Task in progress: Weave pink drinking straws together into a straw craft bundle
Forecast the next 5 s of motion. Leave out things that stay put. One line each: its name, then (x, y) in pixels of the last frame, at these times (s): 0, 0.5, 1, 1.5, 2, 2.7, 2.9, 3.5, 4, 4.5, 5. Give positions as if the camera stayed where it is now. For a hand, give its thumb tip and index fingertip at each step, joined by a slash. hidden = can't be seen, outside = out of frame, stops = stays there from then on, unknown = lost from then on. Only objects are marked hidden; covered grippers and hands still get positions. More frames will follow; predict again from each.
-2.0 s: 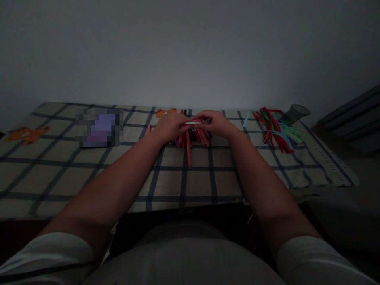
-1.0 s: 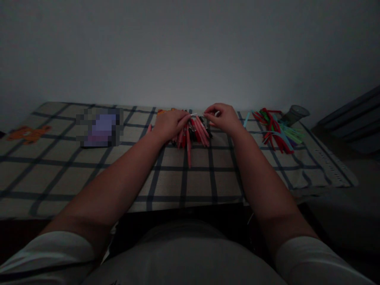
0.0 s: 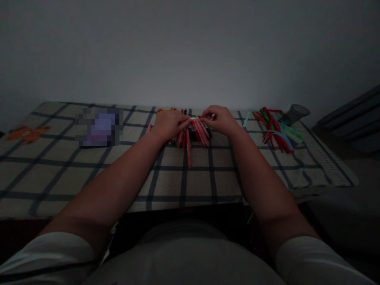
pink pen barrel: (204, 118) (202, 120) (202, 120) (206, 117) (206, 116) (210, 116) (216, 126) (215, 124) (213, 114) (212, 114) (209, 115)
left hand: (190, 120)/(186, 124) (191, 121)/(188, 123) (187, 122)/(193, 116) (186, 119)/(189, 115) (186, 118)/(188, 117) (186, 118)/(187, 117) stops
right hand: (201, 121)/(201, 121) (197, 123)/(197, 122) (199, 123)/(197, 122) (201, 119)/(199, 119) (200, 119)/(200, 119) (202, 117)/(200, 113) (215, 115)/(214, 118) (213, 124)/(217, 128) (207, 115)/(210, 116) stops

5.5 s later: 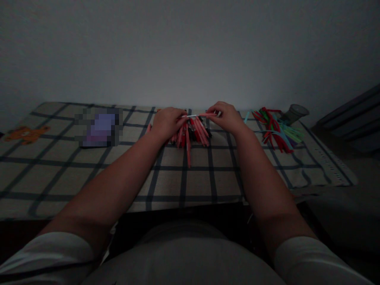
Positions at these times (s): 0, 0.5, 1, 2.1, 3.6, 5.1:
pink pen barrel: (208, 115) (203, 116) (199, 117) stops
right hand: (203, 116)/(205, 116) (199, 119)/(200, 119) (198, 121)/(197, 119) (193, 121)/(195, 122) (195, 115)/(200, 123) (196, 117)/(198, 118)

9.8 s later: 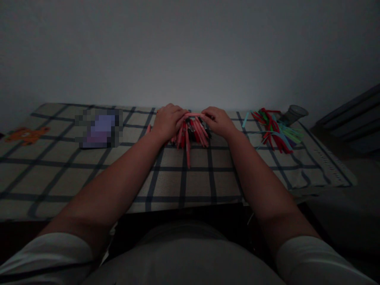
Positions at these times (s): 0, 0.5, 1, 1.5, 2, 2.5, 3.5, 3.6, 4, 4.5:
pink pen barrel: (195, 115) (195, 114) (196, 115) (200, 108) (206, 112) (201, 113) (201, 114) (201, 114) (202, 113) (214, 113)
left hand: (187, 116)/(188, 115) (187, 116)/(188, 115) (187, 116)/(189, 115) (187, 116)/(191, 107) (196, 138)/(205, 126) (197, 142)/(201, 131) (197, 140)/(201, 131) (196, 140)/(202, 130) (197, 141)/(201, 129) (197, 137)/(204, 121)
right hand: (197, 115)/(200, 121) (197, 114)/(201, 121) (197, 115)/(204, 122) (204, 98)/(206, 110) (204, 92)/(204, 105) (196, 103)/(197, 108) (196, 104)/(197, 108) (196, 104)/(197, 108) (197, 102)/(199, 106) (208, 98)/(210, 104)

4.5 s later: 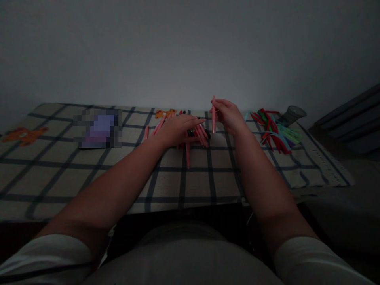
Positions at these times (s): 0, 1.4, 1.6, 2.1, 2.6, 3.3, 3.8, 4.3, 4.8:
black pen: (206, 131) (206, 131) (206, 131) (205, 130) (203, 123) (206, 113) (193, 113) stops
left hand: (196, 137)/(204, 122) (195, 127)/(198, 122) (194, 127)/(197, 122) (193, 126)/(197, 121) (192, 126)/(196, 121) (191, 123)/(192, 117) (187, 119)/(188, 114) stops
right hand: (208, 99)/(209, 104) (227, 121)/(227, 121) (214, 118)/(214, 118) (201, 127)/(200, 122) (203, 126)/(201, 124) (189, 117)/(199, 115) (198, 100)/(201, 108) (196, 98)/(198, 115) (194, 99)/(203, 120)

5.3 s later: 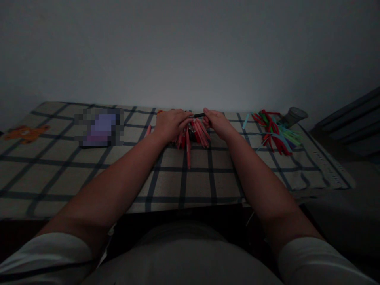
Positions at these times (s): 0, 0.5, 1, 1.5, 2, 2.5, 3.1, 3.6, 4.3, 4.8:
right hand: (196, 101)/(206, 121) (195, 107)/(204, 119) (195, 102)/(203, 120) (197, 113)/(202, 117) (199, 114)/(203, 116) (198, 112)/(202, 114) (195, 110)/(203, 118) (197, 112)/(203, 115) (202, 112)/(205, 110) (203, 110)/(206, 109)

